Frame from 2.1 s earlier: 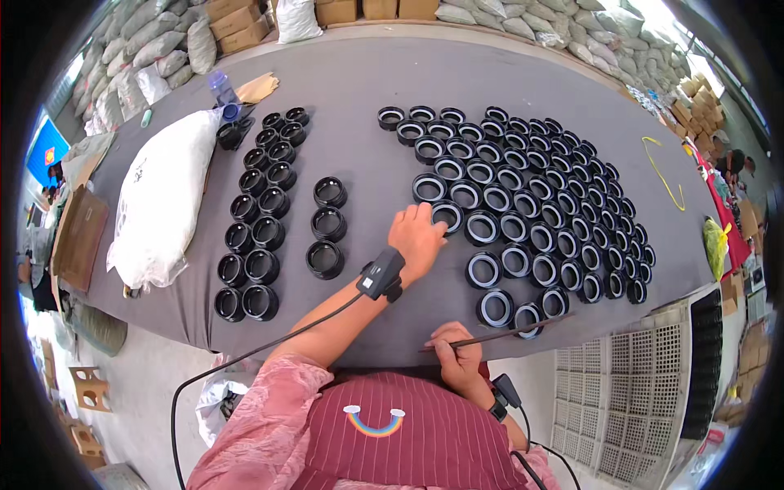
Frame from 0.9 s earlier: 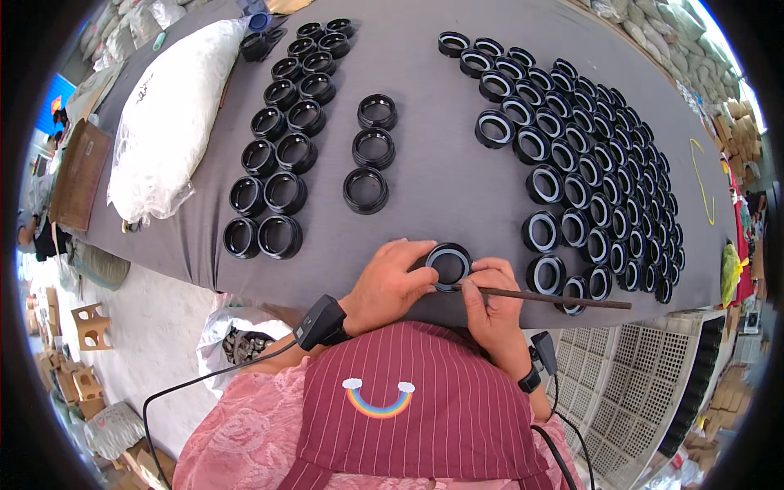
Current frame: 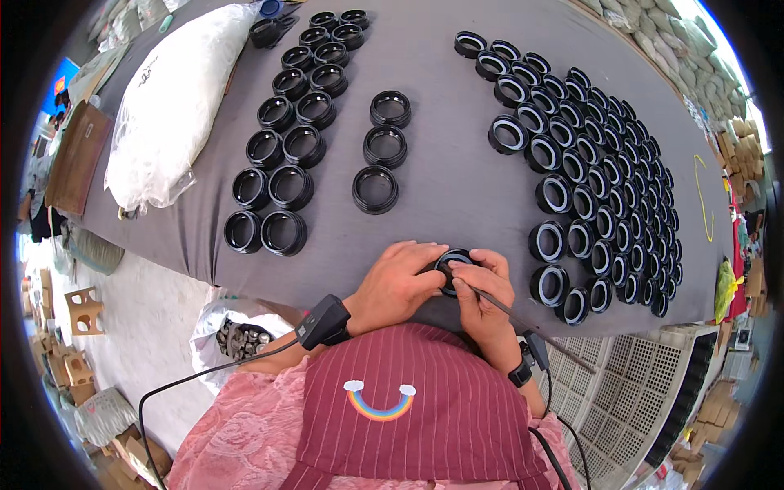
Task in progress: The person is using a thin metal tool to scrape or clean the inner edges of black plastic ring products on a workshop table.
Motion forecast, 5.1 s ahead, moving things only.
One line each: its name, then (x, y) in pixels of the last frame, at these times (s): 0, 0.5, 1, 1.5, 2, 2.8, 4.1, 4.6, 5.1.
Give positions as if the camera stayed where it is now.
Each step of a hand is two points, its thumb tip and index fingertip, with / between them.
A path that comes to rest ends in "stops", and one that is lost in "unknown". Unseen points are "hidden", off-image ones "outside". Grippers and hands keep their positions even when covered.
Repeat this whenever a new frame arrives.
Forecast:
thin metal scraping tool: (527, 326) (531, 336) (521, 294) (546, 305) (541, 301) (549, 304) (543, 329) (511, 321) (542, 329)
black plastic ring: (457, 271) (456, 275) (456, 271) (461, 274) (450, 200) (430, 107) stops
black plastic ring: (507, 135) (507, 135) (507, 135) (507, 135) (507, 135) (460, 277) (461, 279) (458, 278) (456, 210)
left hand: (433, 294)/(439, 280) (438, 294)/(439, 282) (435, 291)/(439, 278) (458, 297)/(456, 239) (448, 133)/(459, 92) (439, 304)/(447, 257) (438, 300)/(442, 285) (441, 300)/(449, 258) (454, 229)/(461, 183)
right hand: (454, 279)/(455, 273) (477, 281)/(481, 279) (458, 288)/(460, 285) (497, 275)/(493, 271) (483, 283)/(480, 282) (501, 281)/(492, 279) (480, 285)/(485, 286) (462, 277)/(463, 272) (496, 294)/(491, 293)

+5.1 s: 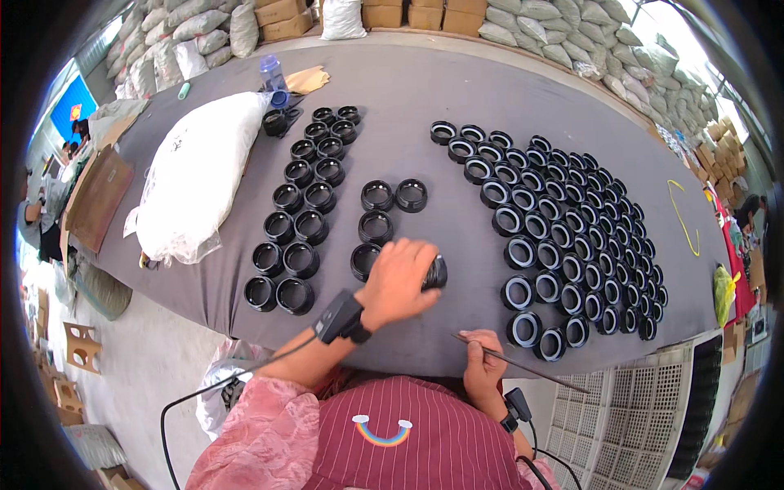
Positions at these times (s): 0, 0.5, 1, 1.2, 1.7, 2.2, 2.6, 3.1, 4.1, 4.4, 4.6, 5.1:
thin metal scraping tool: (521, 365) (517, 360) (525, 360) (518, 363) (503, 365) (521, 334) (511, 354) (528, 351) (534, 374) (522, 361) (514, 368) (516, 335)
black plastic ring: (431, 272) (409, 222) stops
black plastic ring: (517, 293) (517, 291) (443, 321) (439, 329) (441, 331) (443, 331) (442, 329) (430, 315) (406, 259) stops
black plastic ring: (524, 328) (524, 328) (524, 328) (524, 328) (524, 328) (524, 328) (524, 328) (524, 328) (469, 329) (434, 329) stops
left hand: (434, 289)/(435, 251) (499, 303)/(514, 281) (429, 345)/(435, 328) (421, 353)/(425, 330) (426, 353)/(429, 335) (428, 352)/(429, 336) (426, 351)/(432, 326) (437, 342)/(427, 297) (457, 348)/(476, 307) (432, 358)/(430, 314) stops
right hand: (475, 341)/(470, 340) (463, 343)/(460, 341) (481, 346)/(479, 343) (471, 340)/(469, 334) (449, 330)/(448, 324) (462, 339)/(466, 337) (441, 343)/(440, 337) (486, 327)/(483, 325) (477, 347)/(479, 342) (461, 340)/(460, 336) (459, 331)/(460, 327) (446, 346)/(450, 343)

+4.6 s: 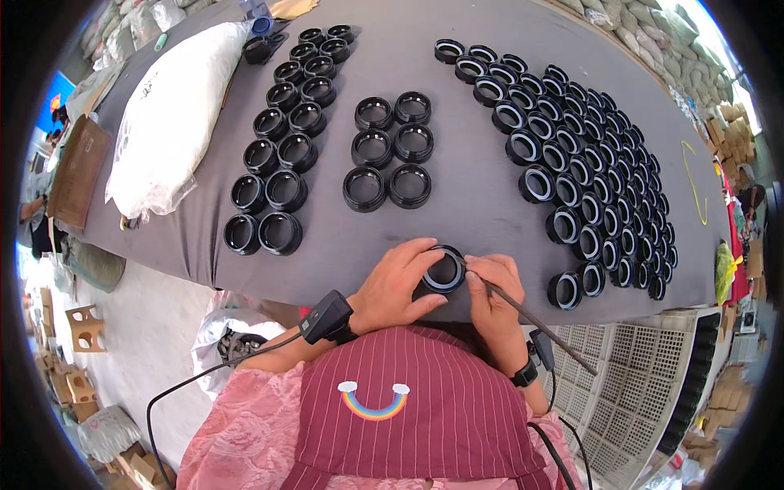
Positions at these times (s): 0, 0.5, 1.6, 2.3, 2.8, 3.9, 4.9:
thin metal scraping tool: (532, 318) (535, 281) (549, 295) (566, 324) (553, 294) (546, 297) (581, 325)
black plastic ring: (442, 269) (446, 270) (409, 264) (360, 226) stops
black plastic ring: (565, 290) (565, 290) (565, 290) (517, 276) (455, 270) hidden (419, 251)
left hand: (439, 301)/(439, 252) (443, 298)/(442, 254) (417, 284)/(409, 232) (421, 296)/(428, 253) (439, 297)/(445, 275) unknown
right hand: (471, 272)/(472, 267) (456, 288)/(460, 285) (498, 281)/(489, 281) (513, 285)/(517, 282) (496, 280)/(489, 280) (480, 272)/(485, 271) (544, 286)/(542, 280)

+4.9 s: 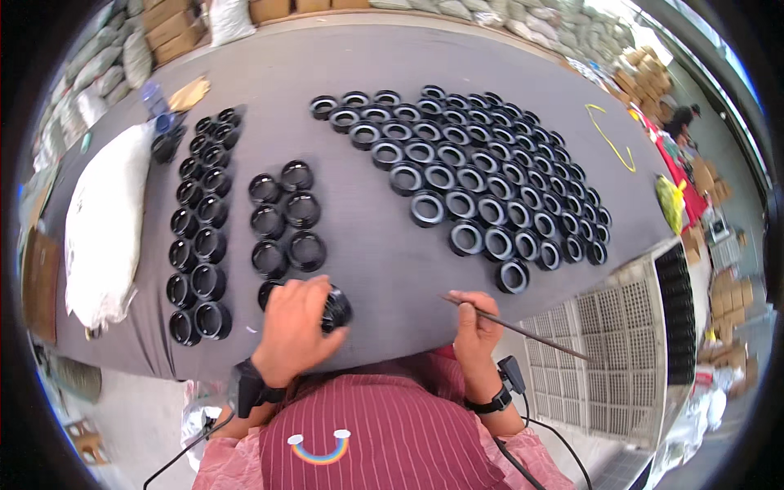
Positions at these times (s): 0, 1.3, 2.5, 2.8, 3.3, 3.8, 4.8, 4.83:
thin metal scraping tool: (514, 327) (470, 320) (453, 293) (438, 305) (498, 283) (444, 260) (486, 331) (484, 336)
black plastic ring: (273, 295) (273, 295) (273, 295) (273, 295) (253, 297) (252, 287) stops
black plastic ring: (331, 309) (310, 291) stops
black plastic ring: (512, 277) (388, 318) (378, 316) (339, 344) (280, 328) (275, 322) stops
black plastic ring: (466, 238) (466, 238) (466, 238) (466, 238) (466, 239) (389, 282) (396, 334) (397, 334)
left hand: (337, 331)/(330, 285) (372, 345)/(374, 334) (373, 339)/(360, 302) (357, 366)/(331, 318) (307, 346)/(299, 312) (370, 366)/(364, 333) (382, 360)/(383, 345) (382, 360)/(383, 345)
right hand: (463, 304)/(459, 299) (397, 333)/(396, 330) (400, 310)/(392, 317) (412, 309)/(404, 316) (436, 253)/(434, 251) (388, 291)/(392, 289) (414, 342)/(413, 339) (415, 340)/(414, 337)

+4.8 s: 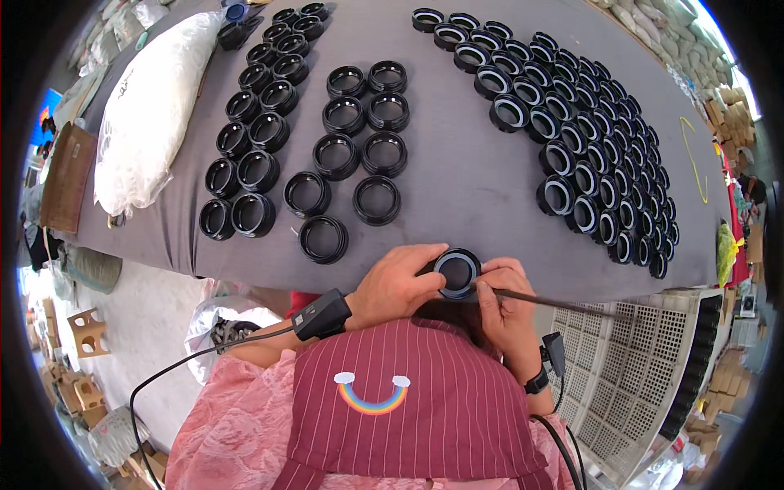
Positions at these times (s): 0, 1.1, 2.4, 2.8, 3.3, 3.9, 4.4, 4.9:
thin metal scraping tool: (549, 303) (544, 269) (409, 123) (407, 118) (392, 112) (389, 115) (390, 119) (405, 93)
black plastic ring: (387, 78) (387, 78) (382, 72) (380, 70) (361, 67) stops
black plastic ring: (388, 113) (388, 113) (375, 102) (373, 100) (357, 97) stops
black plastic ring: (383, 153) (383, 153) (375, 138) (371, 136) (360, 132) (354, 128) stops
black plastic ring: (376, 200) (376, 200) (351, 179) (350, 176) (351, 175) (347, 170) stops
black plastic ring: (456, 272) (425, 269) (375, 219) (375, 217) (372, 214) (367, 210) (354, 213) (349, 224)
black plastic ring: (347, 83) (347, 83) (338, 78) (337, 76) (319, 76) stops
black plastic ring: (343, 116) (343, 116) (330, 110) (330, 108) (317, 106) stops
black plastic ring: (336, 156) (336, 156) (321, 148) (319, 146) (313, 143) stops
left hand: (432, 296)/(439, 281) (403, 265)/(392, 252) (377, 247)/(390, 228) (375, 245)/(396, 222) (375, 245)/(394, 219) (367, 238)/(386, 217) (375, 244)/(383, 193) (373, 246)/(361, 182)
right hand: (476, 284)/(476, 281) (478, 268)/(469, 274) (400, 164)/(417, 144) (400, 162)/(416, 139) (392, 160)/(402, 135) (393, 166)/(401, 137) (393, 170)/(401, 142) (414, 124)/(420, 106)

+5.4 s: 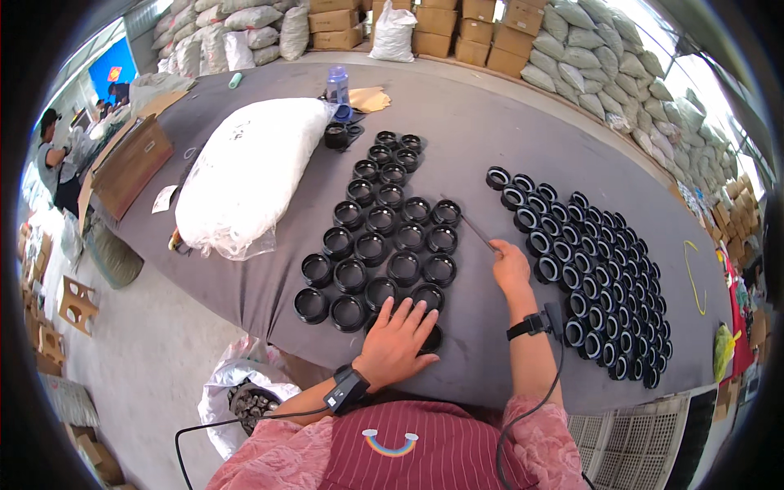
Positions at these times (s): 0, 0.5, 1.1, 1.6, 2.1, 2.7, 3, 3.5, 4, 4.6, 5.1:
thin metal scraping tool: (473, 228) (512, 325) (572, 390) (567, 397) (568, 398) (576, 391) (577, 364) (580, 364) (577, 367) (575, 364) (572, 374)
black plastic ring: (497, 178) (497, 178) (497, 178) (497, 178) (487, 174) (480, 195) (488, 219) (496, 240) (486, 257) stops
black plastic ring: (523, 184) (523, 184) (523, 184) (523, 184) (518, 182) (512, 205) (523, 230) (533, 249) (530, 254) (524, 259) (524, 259)
black plastic ring: (512, 198) (512, 198) (512, 198) (512, 199) hidden hidden hidden hidden (495, 294) (493, 335) (489, 374)
black plastic ring: (537, 205) (537, 205) (537, 205) (537, 205) (525, 204) (518, 228) (527, 256) (539, 274) stops
black plastic ring: (526, 220) (526, 220) (526, 220) (526, 220) (526, 220) (508, 245) (515, 275) (523, 299) (530, 312) stops
left hand: (434, 358)/(437, 313) (441, 360)/(446, 312) (514, 225)/(516, 206) (513, 211)/(513, 189) (515, 199)/(513, 189) (511, 222)/(500, 211) (519, 249)/(510, 236) (528, 270)/(519, 255) (520, 271)/(518, 256) (500, 335)/(511, 314) (477, 402)/(493, 363)
right hand: (497, 255)/(494, 244) (510, 342)/(513, 337) (527, 383)/(530, 380) (524, 385)/(527, 382) (525, 389)/(529, 385) (533, 379)/(535, 376) (544, 354)/(542, 352) (542, 352)/(539, 348) (542, 350)/(539, 344) (553, 351)/(546, 348) (535, 364)/(536, 358)

